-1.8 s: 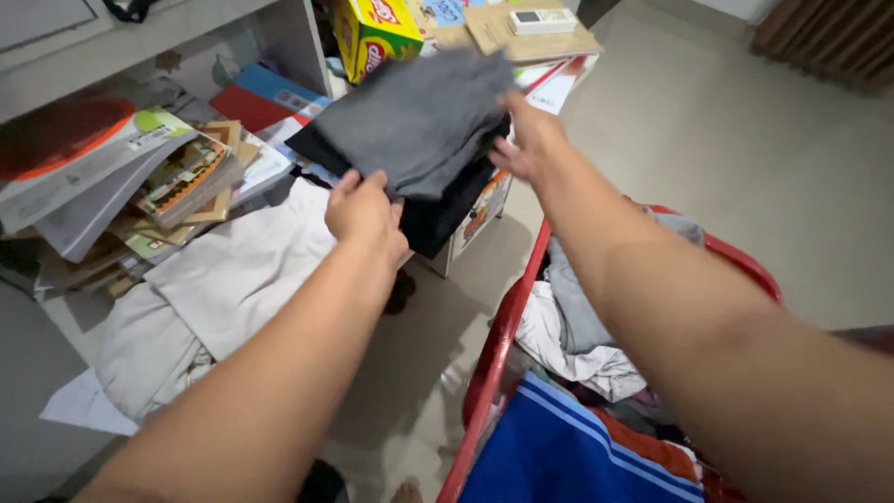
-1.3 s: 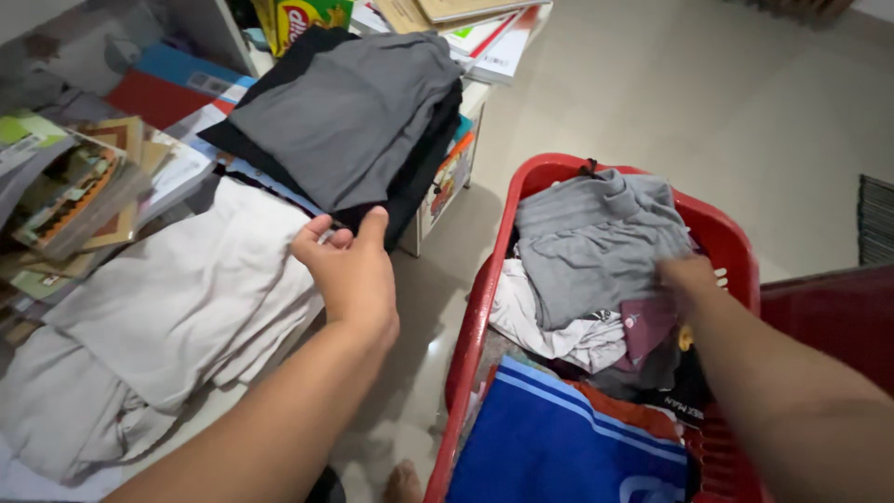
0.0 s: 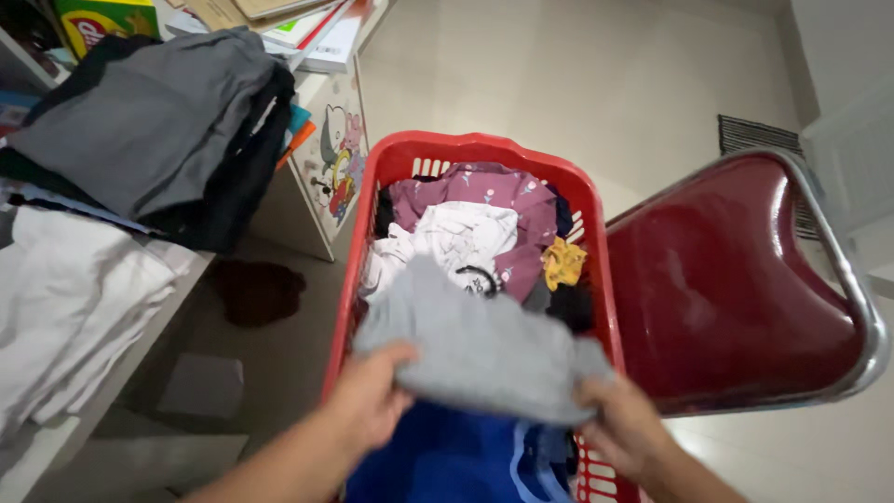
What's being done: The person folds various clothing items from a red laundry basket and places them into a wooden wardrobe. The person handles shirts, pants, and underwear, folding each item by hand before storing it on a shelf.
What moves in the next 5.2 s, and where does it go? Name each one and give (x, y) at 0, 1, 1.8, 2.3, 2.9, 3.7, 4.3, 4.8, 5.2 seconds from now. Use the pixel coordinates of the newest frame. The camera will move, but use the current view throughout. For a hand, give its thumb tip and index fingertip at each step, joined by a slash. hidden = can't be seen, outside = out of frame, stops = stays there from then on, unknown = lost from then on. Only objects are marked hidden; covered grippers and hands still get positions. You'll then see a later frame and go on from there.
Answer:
light gray shorts: (475, 347) (430, 429) outside outside outside outside outside hidden hidden
white Reebok shirt: (447, 245) (430, 271) (457, 372) (483, 438) (531, 474) (494, 428) (493, 433) (492, 436) (492, 451)
purple tulip-print shirt: (496, 203) (496, 203) (496, 203) (496, 203) (496, 203) (496, 203) (496, 203) (483, 251) (495, 253)
left hand: (411, 352)/(409, 333) (407, 450)/(388, 384) (368, 343)/(440, 344) (438, 395)/(421, 377) (516, 414)/(516, 369) (435, 409)/(403, 394) (422, 423)/(391, 394) (424, 436)/(377, 379) (459, 318)/(420, 247)
right hand: (576, 395)/(559, 364) (481, 278)/(495, 268) (545, 364)/(520, 356) (496, 384)/(509, 348) (529, 426)/(486, 374) (558, 433)/(564, 431) (542, 379)/(554, 335) (502, 263)/(508, 272) (560, 233)/(523, 213)

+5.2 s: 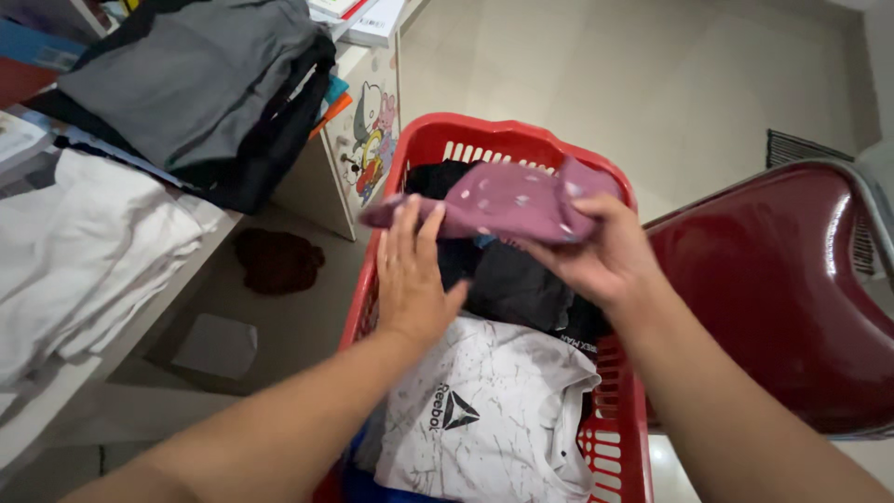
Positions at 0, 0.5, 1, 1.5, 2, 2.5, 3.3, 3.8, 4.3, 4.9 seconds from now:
purple tulip-print shirt: (503, 203) (587, 298) (497, 401) (501, 409) (494, 427) (489, 419) (456, 424) stops
dark gray shirt with small white logo: (517, 286) (517, 286) (517, 286) (517, 286) (517, 286) (506, 278) (481, 344) (403, 277) (182, 81) (198, 49)
left hand: (467, 286)/(434, 209) (485, 290)/(476, 274) (417, 496)/(430, 464) (487, 358)/(487, 280) (474, 398)/(475, 345) (466, 392)/(465, 345) (467, 366)/(481, 309) (391, 269)/(402, 261) (161, 51)/(233, 47) (123, 31)/(21, 7)
right hand: (575, 204)/(540, 186) (671, 309)/(613, 277) (588, 448)/(592, 451) (532, 352)/(537, 285) (521, 371)/(512, 341) (526, 294)/(546, 244) (524, 393)/(495, 354) (520, 327)/(523, 294) (346, 157)/(295, 176) (338, 77)/(358, 52)

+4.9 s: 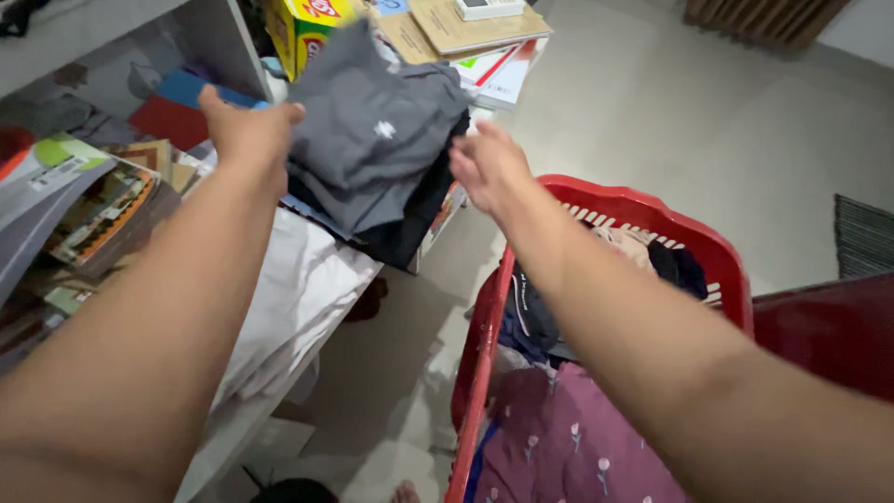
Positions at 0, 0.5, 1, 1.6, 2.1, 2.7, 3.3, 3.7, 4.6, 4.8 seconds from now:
purple tulip-print shirt: (573, 447) (560, 465) (564, 482) (562, 459) (574, 461) (585, 465) (586, 454) (588, 450) stops
dark gray shirt with small white logo: (374, 126) (349, 163) stops
bunch of beige, pink and blue underwear: (622, 249) (622, 249) (622, 249) (622, 249) (622, 249) (622, 249) (622, 249) (587, 251) (536, 253) (592, 247)
left hand: (301, 103)/(213, 76) (410, 216)/(395, 165) (538, 438)/(528, 379) (539, 439)/(529, 407) (542, 434)/(530, 404) (539, 435)/(532, 404) (535, 429)/(523, 405) (532, 399)/(514, 387) stops
right hand: (462, 144)/(478, 120) (547, 394)/(531, 371) (525, 399)/(508, 397) (492, 344)/(506, 362) (545, 379)/(548, 364) (594, 398)/(580, 380) (611, 342)/(613, 330) (611, 244)/(622, 241) (546, 283)/(550, 269) (605, 256)/(613, 249)

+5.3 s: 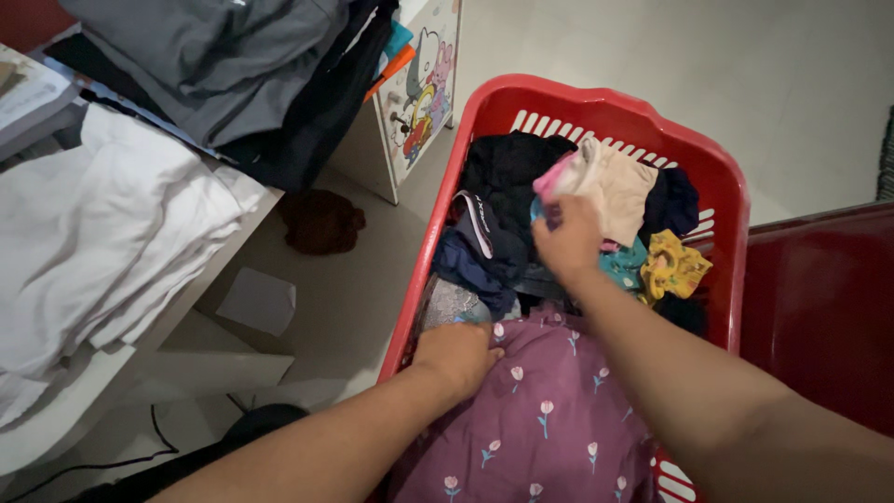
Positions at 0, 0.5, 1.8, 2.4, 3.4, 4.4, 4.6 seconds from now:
purple tulip-print shirt: (538, 416) (532, 416) (500, 434) (518, 462) (522, 453) (511, 459) (517, 460)
navy briefs with lettered waistband: (478, 249) (478, 249) (522, 269) (512, 299) stops
black briefs with lettered waistband: (677, 314) (677, 314) (677, 314) (677, 314) (677, 314) (677, 314) (629, 334)
left hand: (502, 355)/(482, 341) (487, 355)/(469, 333) (424, 377)/(440, 353) (520, 387)/(525, 333) (515, 423)/(538, 377) (498, 444)/(517, 399) (500, 439)/(517, 397)
right hand: (541, 219)/(551, 205) (610, 243)/(618, 229) (568, 272)/(577, 244) (548, 354)/(564, 376) (571, 371)/(600, 359) (591, 388)/(586, 396) (590, 353)/(583, 362)

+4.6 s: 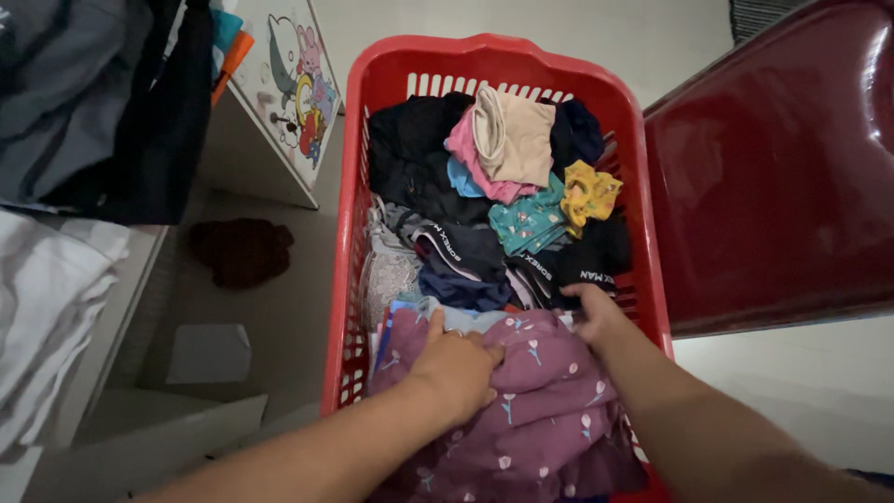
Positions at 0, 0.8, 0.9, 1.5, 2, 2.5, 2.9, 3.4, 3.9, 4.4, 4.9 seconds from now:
purple tulip-print shirt: (510, 412) (505, 406) (508, 406) (504, 404) (513, 411) (515, 408) (511, 410) (507, 410) (514, 412) (464, 407) (464, 407)
navy briefs with lettered waistband: (458, 261) (458, 261) (458, 261) (458, 261) (458, 261) (458, 261) (458, 261) (458, 261) (458, 261) (417, 256) (414, 301)
black briefs with lettered waistband: (580, 263) (573, 233) (583, 242) (593, 261) (593, 247) (568, 289) stops
small black garment: hidden hidden hidden hidden (541, 297) (552, 275) (550, 284) (531, 292) (531, 292) hidden hidden
left hand: (489, 398)/(496, 353) (489, 402)/(495, 358) (488, 402)/(499, 353) (487, 400)/(498, 352) (488, 398)/(500, 350) (485, 392)/(498, 346) (487, 391)/(499, 345) (486, 394)/(500, 347) (485, 399)/(502, 350) (371, 381)/(388, 323) (343, 376)/(358, 350)
right hand: (562, 289)/(558, 299) (502, 263)/(536, 268) (520, 266)/(548, 272) (534, 304)/(534, 316) (555, 281)/(553, 284) (583, 253)/(579, 249) (582, 274)/(578, 257) (567, 268)/(579, 254) (540, 300)/(543, 307) (435, 266)/(436, 257) (404, 302)/(411, 279)

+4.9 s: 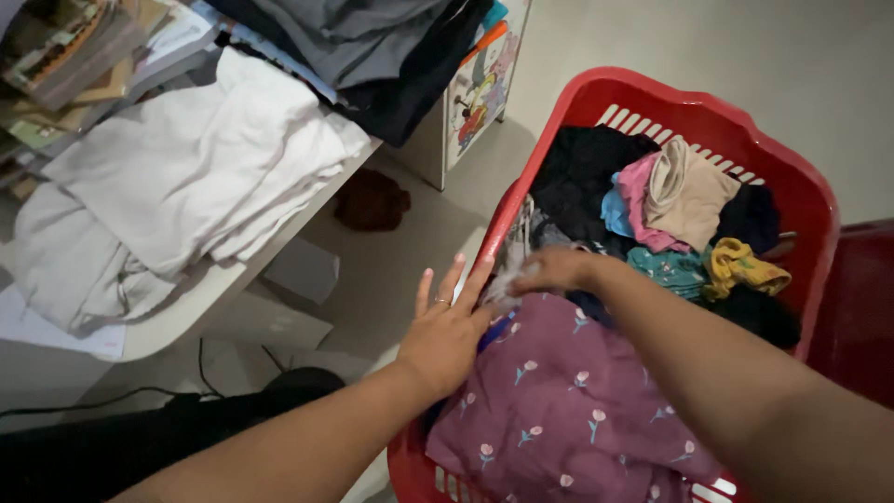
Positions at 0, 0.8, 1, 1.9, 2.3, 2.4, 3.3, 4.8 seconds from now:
bunch of beige, pink and blue underwear: (673, 196) (673, 196) (673, 196) (673, 196) (673, 196) (673, 196) (639, 220) (588, 258)
gray lace bra: (514, 265) (537, 244) stops
rust-red folded underwear: hidden hidden hidden hidden hidden hidden (649, 162) (620, 222)
left hand: (479, 328)/(493, 312) (475, 330)/(475, 335) (477, 327)/(476, 333) (481, 323)/(480, 325) (484, 322)/(482, 326) (483, 323)/(479, 328) (478, 327)/(477, 335) (486, 314)/(487, 311)
right hand: (519, 291)/(524, 274) (569, 251)/(586, 230) (586, 292)/(589, 301) (553, 292)/(549, 320) (556, 295)/(565, 317) (586, 252)/(593, 256) (640, 259)/(638, 237) (637, 260)/(635, 241)

